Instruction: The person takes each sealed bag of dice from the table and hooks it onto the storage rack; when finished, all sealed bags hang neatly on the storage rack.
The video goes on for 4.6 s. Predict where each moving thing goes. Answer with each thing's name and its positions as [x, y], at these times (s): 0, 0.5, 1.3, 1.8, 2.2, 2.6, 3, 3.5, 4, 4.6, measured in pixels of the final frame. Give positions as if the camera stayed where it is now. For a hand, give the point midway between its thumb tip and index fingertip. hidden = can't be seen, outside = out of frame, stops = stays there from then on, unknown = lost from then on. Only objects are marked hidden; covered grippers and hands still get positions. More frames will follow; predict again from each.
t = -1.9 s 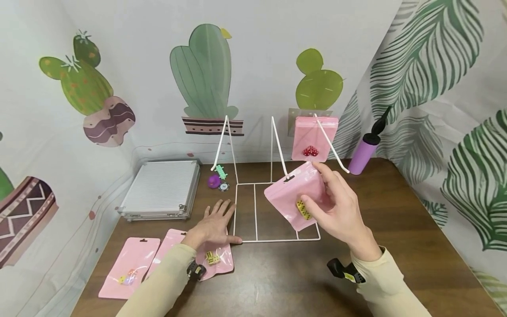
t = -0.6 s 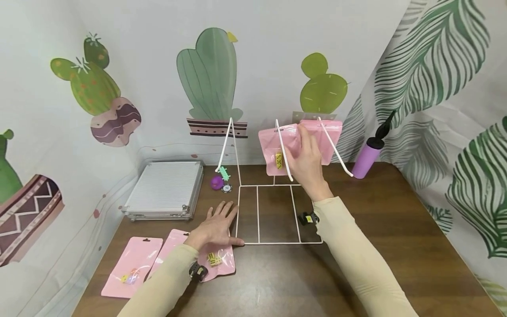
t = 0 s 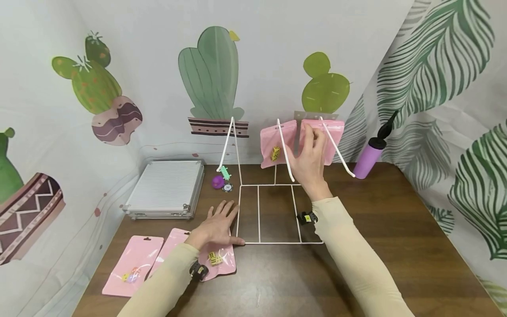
right hand: [295, 134] [297, 142] [302, 166] [304, 180] [308, 191] [313, 206] [316, 214] [317, 221] stops

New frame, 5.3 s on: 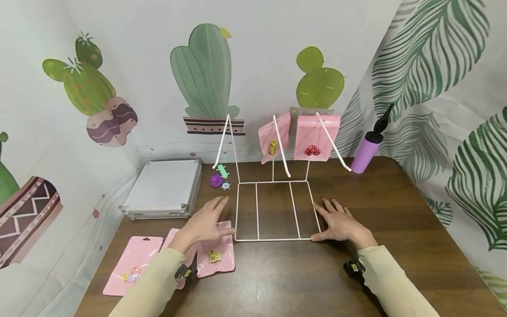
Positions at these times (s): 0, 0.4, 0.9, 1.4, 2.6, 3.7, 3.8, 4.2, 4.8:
pink bag of yellow dice: [215, 251] [215, 251] [215, 251] [216, 247] [220, 247] [227, 243] [228, 241] [237, 235] [254, 230]
left hand: [232, 214] [219, 217] [211, 234] [211, 241] [215, 245] [220, 240] [221, 238] [230, 233] [245, 228]

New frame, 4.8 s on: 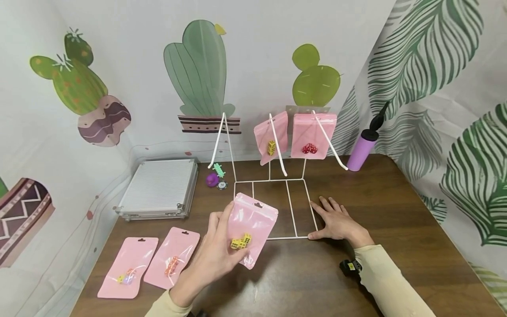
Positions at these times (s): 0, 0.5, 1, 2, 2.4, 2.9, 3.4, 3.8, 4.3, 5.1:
pink bag of yellow dice: [251, 230] [264, 227] [275, 221] [280, 202] [280, 197] [278, 195] [273, 166] [271, 140] stops
left hand: [242, 227] [254, 226] [264, 221] [269, 202] [269, 197] [270, 194] [268, 164] [265, 141] [265, 145] [261, 157]

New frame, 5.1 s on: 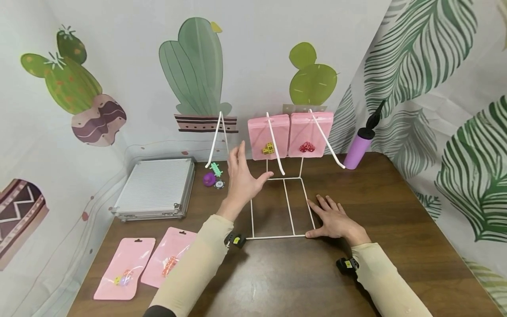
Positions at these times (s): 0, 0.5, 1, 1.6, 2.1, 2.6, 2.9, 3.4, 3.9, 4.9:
left hand: [258, 156] [256, 173] [249, 190] [219, 213] [192, 225] [176, 235] [170, 242] stops

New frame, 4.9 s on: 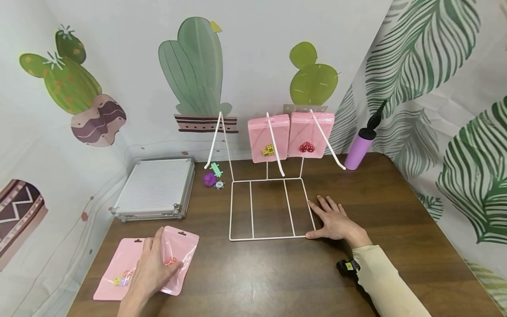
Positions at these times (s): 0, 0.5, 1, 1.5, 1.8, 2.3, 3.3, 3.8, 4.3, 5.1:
pink bag of orange dice: [174, 260] [176, 258] [182, 252] [190, 240] [195, 233] [210, 219] [209, 198] [206, 196] [205, 196] [208, 188]
left hand: [171, 246] [173, 244] [177, 237] [184, 226] [190, 220] [204, 206] [203, 187] [201, 185] [198, 183] [202, 174]

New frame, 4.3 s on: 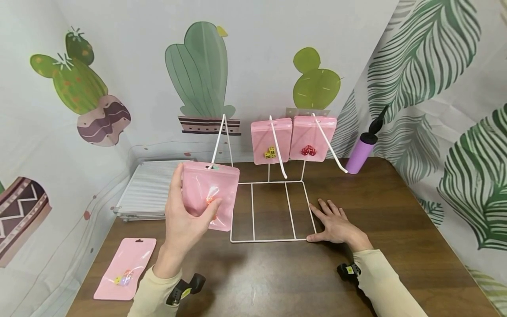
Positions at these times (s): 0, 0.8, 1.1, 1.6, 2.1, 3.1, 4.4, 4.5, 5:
pink bag of orange dice: [210, 195] [212, 188] [218, 160] [224, 139] stops
left hand: [202, 183] [206, 175] [213, 148] [219, 129] [217, 134] [198, 157] [145, 215] [140, 219] [129, 237]

